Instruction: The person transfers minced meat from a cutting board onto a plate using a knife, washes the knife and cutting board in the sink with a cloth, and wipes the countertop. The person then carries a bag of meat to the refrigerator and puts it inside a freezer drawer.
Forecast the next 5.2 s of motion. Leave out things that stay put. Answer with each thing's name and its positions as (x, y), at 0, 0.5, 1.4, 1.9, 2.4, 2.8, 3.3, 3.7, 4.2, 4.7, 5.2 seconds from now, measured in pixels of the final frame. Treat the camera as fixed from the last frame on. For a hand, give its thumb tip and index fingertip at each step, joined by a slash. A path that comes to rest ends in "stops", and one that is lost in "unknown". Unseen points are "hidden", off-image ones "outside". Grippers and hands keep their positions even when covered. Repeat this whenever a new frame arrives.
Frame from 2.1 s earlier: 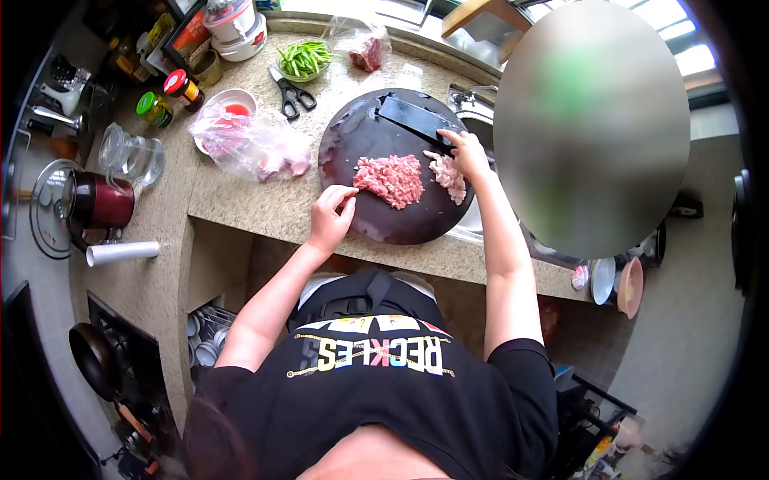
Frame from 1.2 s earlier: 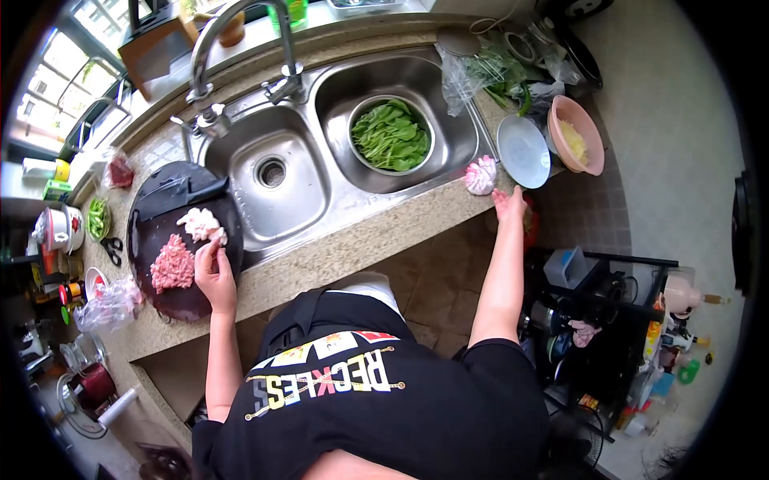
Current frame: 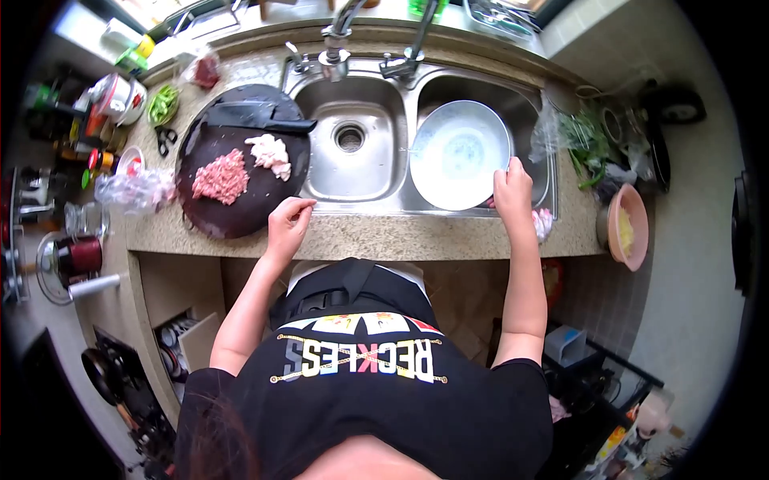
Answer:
pale blue plate: (460, 155) (424, 148) (445, 151) (446, 144) (401, 142) (363, 140) (363, 126) (365, 144) (358, 158) (367, 158) (408, 126)
left hand: (309, 208)/(313, 204) (292, 225)/(296, 219) (401, 74)/(399, 50) (375, 97)/(367, 71) (354, 126)/(356, 129) (337, 171)/(332, 152) (343, 186)/(341, 171) (344, 181)/(319, 173) (337, 182)/(327, 179) (346, 191)/(347, 183) (348, 157)/(349, 153)
right hand: (503, 170)/(503, 172) (473, 151)/(472, 153) (490, 176)/(483, 169) (486, 169)/(480, 163) (441, 156)/(437, 154) (402, 157)/(397, 155) (398, 147)/(396, 140) (405, 152)/(400, 151) (402, 160)/(398, 162) (411, 153)/(406, 159) (440, 128)/(447, 118)

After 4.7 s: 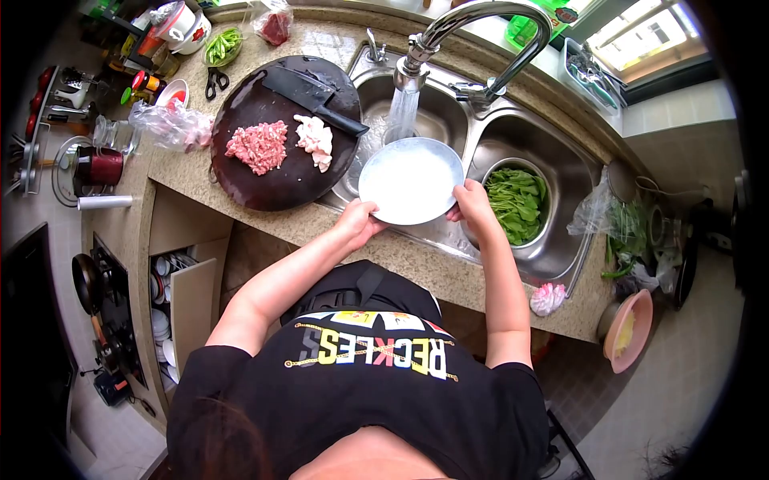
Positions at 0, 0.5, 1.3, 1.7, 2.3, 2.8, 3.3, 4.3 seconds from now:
pale blue plate: (411, 181) (464, 170) (581, 246) (582, 310) (583, 307) (587, 305) (585, 309) hidden
left hand: (380, 205)/(383, 196) (393, 171)/(396, 165) (437, 76)/(431, 83) (441, 74)/(452, 82) (389, 105)/(393, 103) (455, 70)/(451, 66) (457, 151)/(448, 157) (254, 296)/(251, 285)
right hand: (457, 191)/(450, 194) (496, 185)/(506, 178) (596, 290)/(602, 282) (566, 340)/(566, 336) (563, 329)/(562, 325) (568, 329)/(562, 320) (566, 313)/(568, 310) (322, 262)/(317, 252)

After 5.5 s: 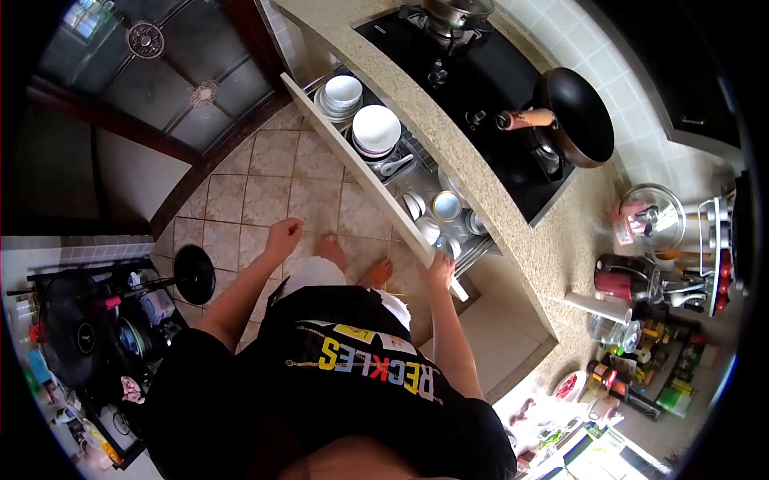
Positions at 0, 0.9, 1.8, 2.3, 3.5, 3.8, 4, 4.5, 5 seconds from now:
dish drawer with beige front: (382, 182) (417, 194) stops
white plate with patterned rim: hidden hidden hidden hidden (443, 338) (480, 390) (498, 403) (537, 401) (545, 404)
clear plastic bag of pink meat: (545, 417) (545, 417) (545, 417) (545, 417) (545, 417) (545, 417) (545, 417) (552, 413) (539, 451)
left hand: (300, 229)/(301, 224) (260, 186)/(263, 183) (258, 184)/(261, 181) (261, 174)/(265, 174) (429, 304)/(433, 307) (470, 364)/(468, 364) (491, 377)/(487, 378) (533, 381)/(533, 381) (544, 384)/(543, 385)
right hand: (421, 264)/(437, 252) (362, 134)/(364, 132) (365, 133)/(364, 131) (343, 118)/(341, 115) (407, 397)/(425, 400) (444, 444)/(458, 448) (478, 447)/(491, 454) (558, 409)/(562, 434) (548, 462)/(550, 462)

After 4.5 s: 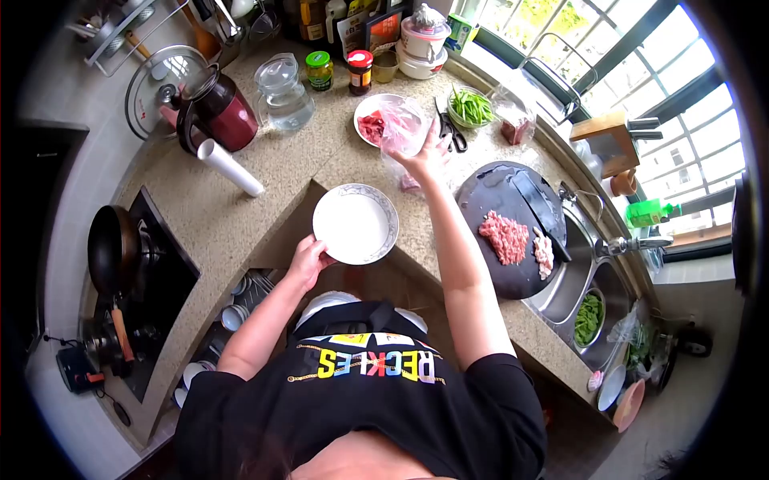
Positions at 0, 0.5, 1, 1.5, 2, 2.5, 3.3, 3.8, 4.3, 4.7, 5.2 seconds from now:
white plate with patterned rim: (356, 223) (374, 194) (399, 189) (404, 188) stops
clear plastic bag of pink meat: (411, 146) (480, 145) (543, 136) (538, 131) (545, 142) stops
white roll of plastic bags: (231, 168) (231, 168) (231, 168) (231, 168) (231, 168) (227, 174) (487, 25) (488, 24) (483, 18) (484, 17) hidden
left hand: (327, 243)/(333, 234) (342, 207)/(352, 199) (371, 202)/(377, 196) (383, 198)/(385, 201) (315, 192)/(312, 194) (301, 230)/(305, 230) (312, 214)/(315, 212) (321, 203)/(323, 200) (320, 206)/(323, 202) (321, 209)/(323, 205) (342, 194)/(347, 192)
right hand: (390, 155)/(440, 121) (492, 129)/(494, 123) (552, 129)/(554, 122) (548, 137)/(562, 127) (425, 118)/(426, 88) (212, 177)/(188, 154) (495, 4)/outside (492, 11)/(500, 0) (481, 16)/(509, 6) (481, 32)/(507, 19) (569, 217)/(577, 205)

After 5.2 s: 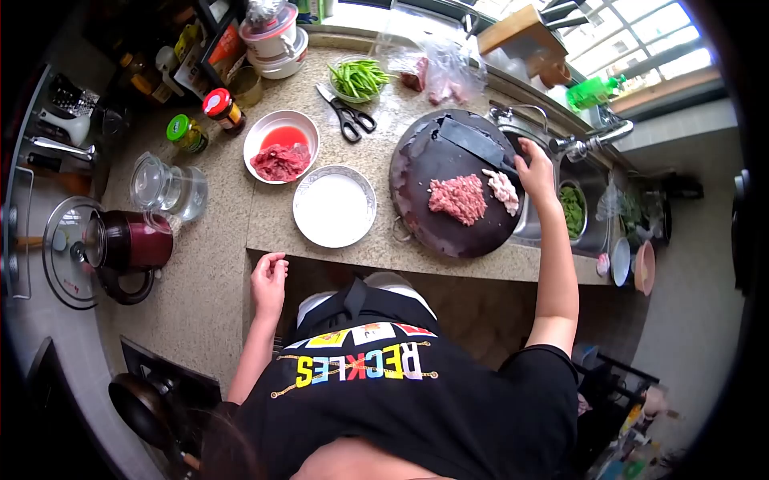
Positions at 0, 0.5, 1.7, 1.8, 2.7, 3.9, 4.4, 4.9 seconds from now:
black cleaver: (478, 145) (478, 145) (494, 214) (499, 218) (466, 218) (465, 219) (385, 216) (353, 220)
pile of minced meat: (458, 198) (458, 198) (458, 198) (458, 198) (458, 198) (454, 187) (359, 194) (329, 212)
left hand: (281, 260)/(283, 254) (359, 269)/(362, 264) (455, 215)/(451, 199) (452, 212)/(447, 195) (454, 213)/(448, 188) (472, 195)/(462, 173) (373, 193)/(358, 182) (330, 206)/(313, 195)
right hand: (518, 157)/(522, 140) (535, 202)/(537, 179) (507, 268)/(505, 259) (506, 271)/(504, 260) (491, 274)/(492, 254) (473, 264)/(464, 264) (417, 269)/(412, 267) (384, 265)/(386, 265)

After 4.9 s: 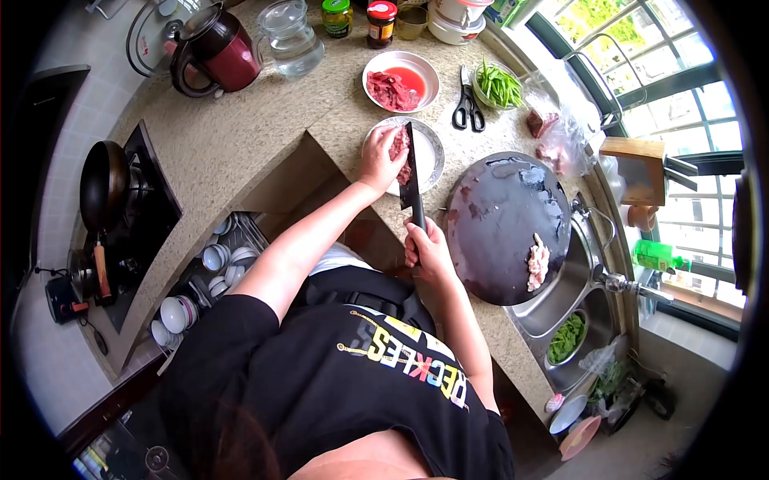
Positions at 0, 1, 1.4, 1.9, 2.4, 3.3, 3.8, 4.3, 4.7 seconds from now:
black cleaver: (412, 175) (404, 177) (389, 176) (402, 185) (498, 231) (538, 300) (530, 273) (453, 195) (475, 207)
pile of minced meat: (399, 154) (382, 154) stops
pile of white fat pieces: (537, 262) (537, 262) (537, 262) (537, 262) (537, 262) (545, 266) (536, 235) (424, 148) (418, 150)
left hand: (404, 150)/(400, 129) (364, 139)/(360, 122) (369, 143)/(366, 124) (375, 146)/(370, 127) (421, 167)/(425, 142) (554, 277)/(559, 257) (546, 246)/(549, 232) (432, 146)/(430, 135) (421, 137)/(422, 129)
right hand: (409, 226)/(409, 229) (402, 231)/(403, 233) (391, 231)/(394, 232) (416, 243)/(416, 246) (485, 297)/(478, 286) (505, 332)/(504, 329) (502, 317)/(502, 312) (447, 253)/(448, 251) (462, 265)/(464, 263)

